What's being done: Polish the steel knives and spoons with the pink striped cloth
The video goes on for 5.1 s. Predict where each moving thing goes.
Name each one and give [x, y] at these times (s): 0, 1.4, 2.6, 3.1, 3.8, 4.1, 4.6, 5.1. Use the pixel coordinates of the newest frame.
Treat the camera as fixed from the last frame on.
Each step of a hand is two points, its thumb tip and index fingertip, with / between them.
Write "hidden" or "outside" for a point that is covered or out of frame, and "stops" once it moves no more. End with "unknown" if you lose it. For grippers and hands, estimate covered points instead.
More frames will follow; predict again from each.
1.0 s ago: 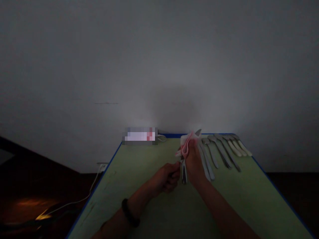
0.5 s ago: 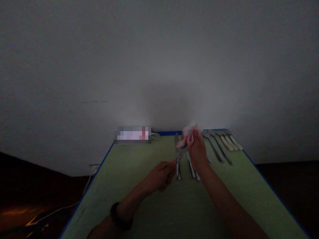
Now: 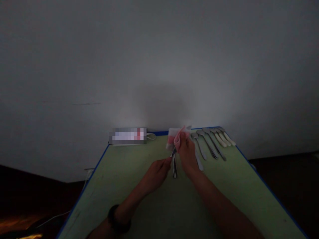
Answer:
pink and white striped cloth: [178, 137] [182, 160] [174, 160] [166, 205] [166, 215] stops
steel table knife: [175, 151] [176, 143] [176, 143] [176, 143] [169, 155] [175, 154] [175, 150] [176, 149]
steel table knife: [174, 159] [174, 159] [174, 159] [174, 159] [174, 159] [181, 152] [180, 148] [179, 149]
left hand: [172, 159]/[168, 173] [185, 169]/[182, 156] [158, 152]/[156, 144] [146, 195]/[148, 193] [171, 157]/[175, 148] [178, 161]/[181, 148] [185, 164]/[184, 145] [188, 166]/[188, 148]
right hand: [183, 134]/[176, 145] [189, 160]/[193, 151] [193, 166]/[197, 140] [183, 207]/[182, 199] [180, 168]/[181, 151] [185, 171]/[185, 152] [189, 166]/[188, 150] [189, 174]/[187, 152]

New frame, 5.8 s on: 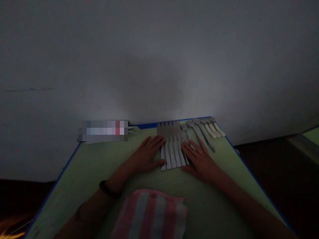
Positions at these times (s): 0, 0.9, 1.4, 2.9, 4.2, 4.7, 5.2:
pink and white striped cloth: [151, 215] [151, 215] [151, 215] [143, 154] [138, 169] stops
left hand: [165, 163]/[167, 141] [184, 170]/[183, 144] [167, 152]/[165, 135] [113, 169]/[121, 149] [128, 184]/[131, 165] [127, 188]/[134, 170] [122, 172]/[127, 161]
right hand: [184, 169]/[182, 148] [191, 164]/[187, 151] [190, 163]/[187, 147] [165, 144]/[162, 131] [149, 181]/[143, 171] [149, 186]/[144, 175] [145, 168]/[146, 166]

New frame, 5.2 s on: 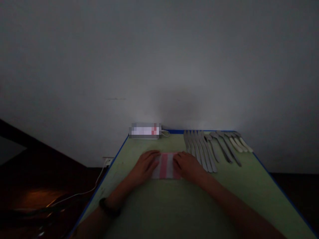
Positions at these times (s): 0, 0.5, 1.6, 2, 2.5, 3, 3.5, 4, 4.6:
left hand: [157, 163]/[161, 155] [152, 144]/[153, 136] [152, 143]/[151, 132] stops
right hand: [174, 163]/[174, 163] [163, 156]/[162, 157] stops

